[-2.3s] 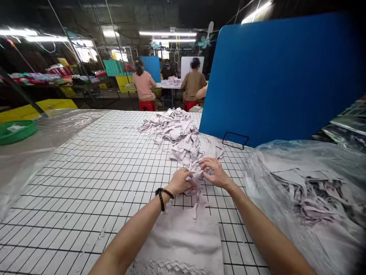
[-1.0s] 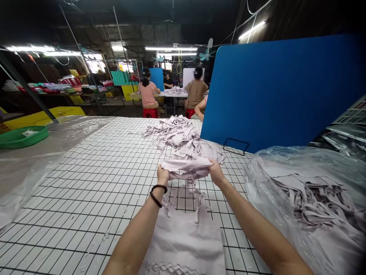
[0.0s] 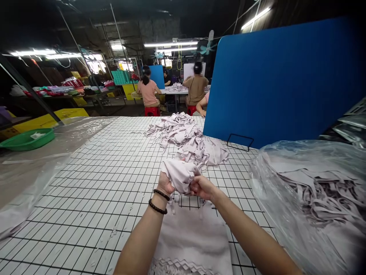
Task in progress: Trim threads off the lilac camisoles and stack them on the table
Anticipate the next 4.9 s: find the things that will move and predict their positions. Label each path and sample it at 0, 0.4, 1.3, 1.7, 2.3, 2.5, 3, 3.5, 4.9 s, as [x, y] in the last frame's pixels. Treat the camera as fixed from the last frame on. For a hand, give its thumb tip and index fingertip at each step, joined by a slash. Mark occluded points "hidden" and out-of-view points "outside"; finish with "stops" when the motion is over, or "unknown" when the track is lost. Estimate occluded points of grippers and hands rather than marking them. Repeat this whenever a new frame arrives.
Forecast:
lilac camisole: [181, 175] [178, 174] [174, 176] [180, 168] [176, 154] [179, 156] [188, 169] [191, 178] [207, 158]
left hand: [172, 161]/[184, 159] [165, 161]/[179, 159] [166, 159]/[177, 158] [168, 170]/[170, 169] [185, 160]/[178, 157] [180, 164]/[173, 159] [180, 165]/[181, 165] [190, 159]/[184, 153] [191, 180]/[189, 167]

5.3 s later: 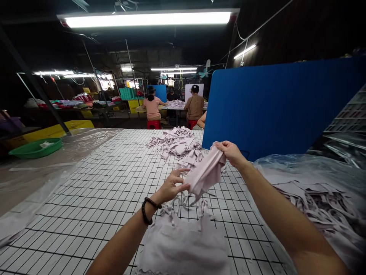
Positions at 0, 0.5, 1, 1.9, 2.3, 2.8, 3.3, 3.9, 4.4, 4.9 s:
lilac camisole: [206, 172] [200, 170] [200, 179] [196, 171] [177, 178] [201, 186] [198, 147] [193, 144] [194, 178] [187, 239]
left hand: [190, 184]/[188, 191] [181, 177]/[176, 178] [173, 178]/[170, 178] [168, 163]/[167, 163] [183, 148]/[180, 145] [199, 170]/[202, 165] [172, 152]/[172, 153] [170, 129]/[168, 130] [164, 172]/[165, 173] [148, 249]/[151, 246]
right hand: [215, 143]/[219, 147] [221, 142]/[222, 145] [214, 160]/[214, 160] [208, 161]/[211, 158] [189, 166]/[191, 159] [192, 153]/[198, 152] [215, 124]/[218, 125] [221, 135]/[224, 135] [223, 182]/[224, 183] [233, 269]/[229, 267]

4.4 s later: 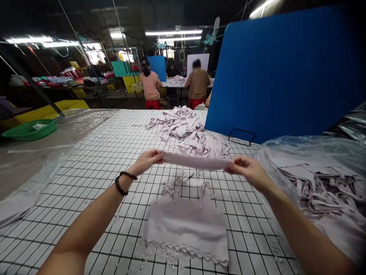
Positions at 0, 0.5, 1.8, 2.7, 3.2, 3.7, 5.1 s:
lilac camisole: [196, 162] [187, 219] [186, 228] [185, 226] [184, 227] [187, 229] [186, 230]
left hand: [164, 156]/[164, 157] [149, 227]/[153, 224] [211, 209]/[209, 199] [211, 208]/[209, 200] [203, 211]/[204, 204] [201, 215]/[198, 211] [201, 214]/[198, 214]
right hand: [228, 166]/[229, 167] [232, 245]/[228, 243] [204, 163]/[206, 165] [216, 163]/[213, 168] [209, 186]/[209, 189] [209, 208]/[207, 212] [202, 212]/[203, 212]

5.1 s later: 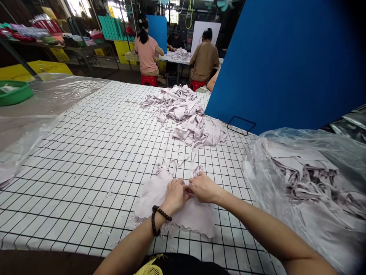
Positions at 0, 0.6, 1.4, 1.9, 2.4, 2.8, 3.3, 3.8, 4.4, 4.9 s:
lilac camisole: [177, 206] [175, 207] [175, 208] [167, 207] [158, 205] [147, 208] [154, 213] [167, 209] stops
left hand: [193, 194]/[189, 194] [193, 194]/[189, 194] [195, 198]/[196, 195] [166, 176]/[167, 173] [166, 177]/[166, 174] [157, 170]/[166, 172] [163, 180]/[165, 177] [167, 189]/[165, 186] [166, 188]/[166, 189] [167, 189]/[165, 189]
right hand: [194, 192]/[195, 192] [193, 191]/[194, 193] [206, 166]/[204, 161] [161, 157]/[164, 158] [167, 140]/[166, 142] [161, 157]/[161, 162] [164, 166]/[164, 167] [172, 184]/[172, 186] stops

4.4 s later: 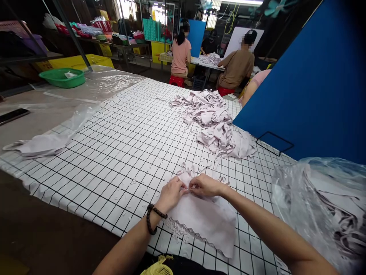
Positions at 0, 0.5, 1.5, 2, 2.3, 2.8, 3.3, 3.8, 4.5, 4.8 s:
lilac camisole: hidden hidden hidden hidden hidden hidden [212, 138] [208, 137] [204, 156] [203, 159]
left hand: [187, 191]/[186, 190] [187, 191]/[185, 191] [187, 191]/[185, 191] [187, 190]/[185, 191] [187, 191]/[183, 192] [188, 188]/[183, 193] [187, 185]/[184, 178] [191, 160]/[188, 146] [194, 142]/[195, 145] [195, 145]/[193, 143]
right hand: [194, 190]/[191, 191] [192, 189]/[193, 192] [191, 189]/[194, 191] [190, 188]/[193, 189] [188, 186]/[189, 189] [196, 161]/[195, 160] [206, 146]/[205, 142] [202, 135]/[203, 137] [213, 138]/[212, 140] [214, 153]/[211, 148]

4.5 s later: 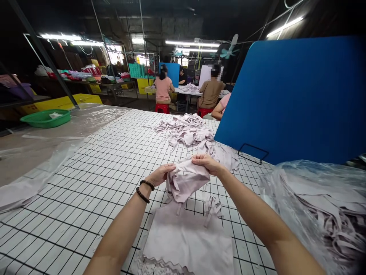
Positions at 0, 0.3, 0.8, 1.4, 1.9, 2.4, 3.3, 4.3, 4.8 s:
lilac camisole: [188, 180] [188, 183] [192, 171] [200, 161] [197, 168] [203, 169] [207, 171] [209, 174] [212, 179]
left hand: [176, 167]/[179, 170] [178, 170]/[177, 167] [190, 178]/[184, 178] [187, 185]/[180, 188] [196, 153]/[200, 154] [195, 150]/[191, 156] [199, 179]/[192, 180] [196, 170]/[191, 171] [198, 186]/[197, 180]
right hand: [193, 161]/[193, 163] [197, 175]/[194, 170] [199, 154]/[198, 155] [213, 145]/[208, 143] [213, 152]/[208, 149] [228, 157]/[225, 158] [234, 152]/[232, 151] [240, 151]/[242, 150] [238, 151]/[237, 148]

